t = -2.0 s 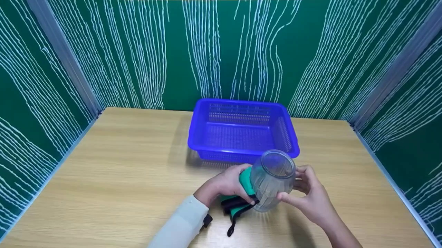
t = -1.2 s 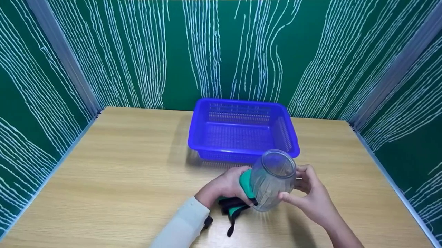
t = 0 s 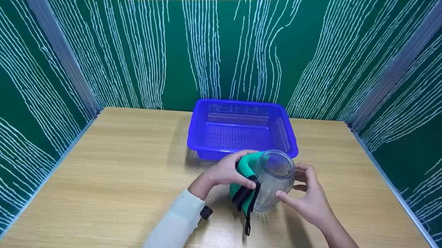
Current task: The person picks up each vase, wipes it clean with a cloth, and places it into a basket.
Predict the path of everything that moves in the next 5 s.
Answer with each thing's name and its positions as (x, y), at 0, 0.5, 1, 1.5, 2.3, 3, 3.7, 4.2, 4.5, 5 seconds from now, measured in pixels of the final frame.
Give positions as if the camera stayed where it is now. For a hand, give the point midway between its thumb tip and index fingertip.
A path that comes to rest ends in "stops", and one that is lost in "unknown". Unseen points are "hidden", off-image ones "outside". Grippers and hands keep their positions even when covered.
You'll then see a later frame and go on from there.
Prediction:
green cloth with black trim: (245, 184) (249, 179) (249, 178) (246, 184) (240, 195) (238, 196) (244, 185) (248, 180) (250, 180) (248, 184)
left hand: (267, 168) (271, 162) (273, 162) (269, 171) (265, 186) (263, 186) (266, 170) (272, 164) (274, 165) (272, 171)

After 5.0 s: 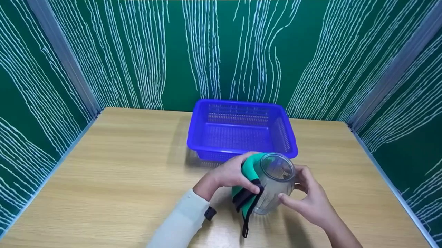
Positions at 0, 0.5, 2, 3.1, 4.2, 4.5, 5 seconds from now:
green cloth with black trim: (247, 185) (245, 188) (239, 200) (244, 190) (251, 186) (251, 186) (249, 189)
left hand: (272, 171) (269, 175) (263, 189) (263, 172) (270, 166) (270, 168) (269, 172)

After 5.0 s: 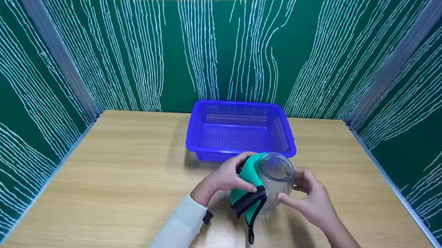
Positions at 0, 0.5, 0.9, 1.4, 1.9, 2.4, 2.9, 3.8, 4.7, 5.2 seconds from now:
green cloth with black trim: (248, 189) (245, 194) (240, 200) (239, 202) (240, 203) (242, 195) (247, 190) (249, 185) (246, 191) (242, 198)
left hand: (267, 171) (264, 178) (261, 187) (260, 191) (262, 189) (262, 180) (264, 175) (268, 169) (265, 175) (263, 183)

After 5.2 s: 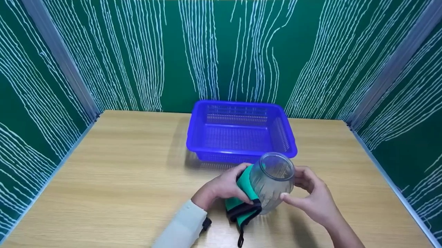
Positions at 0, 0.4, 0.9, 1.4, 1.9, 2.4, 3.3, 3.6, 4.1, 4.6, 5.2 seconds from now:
green cloth with black trim: (242, 198) (240, 202) (239, 201) (241, 195) (248, 187) (252, 184) (247, 190) (244, 197) (242, 202) (241, 203) (243, 193)
left hand: (264, 184) (261, 189) (260, 188) (260, 180) (266, 172) (271, 169) (267, 176) (265, 184) (263, 190) (261, 193) (263, 180)

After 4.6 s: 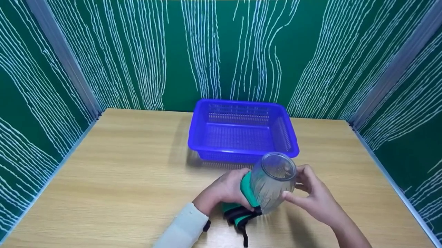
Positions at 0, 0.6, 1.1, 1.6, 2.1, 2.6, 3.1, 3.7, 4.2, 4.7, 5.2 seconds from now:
green cloth with black trim: (242, 202) (244, 193) (250, 183) (252, 182) (246, 190) (242, 198) (242, 201) (238, 198) stops
left hand: (263, 192) (265, 180) (269, 169) (273, 169) (268, 179) (266, 188) (264, 193) (245, 160) (235, 149) stops

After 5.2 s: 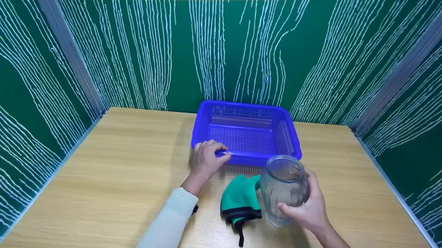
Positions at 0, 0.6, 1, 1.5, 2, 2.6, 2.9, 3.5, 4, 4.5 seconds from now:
clear glass vase: (282, 189) (292, 170) (291, 147) (285, 123) (274, 117) (264, 122) (263, 124) (261, 125) (258, 125) (251, 128)
right hand: (296, 183) (305, 162) (303, 141) (296, 116) (285, 112) (274, 115) (272, 114) (271, 117) (267, 119) (258, 124)

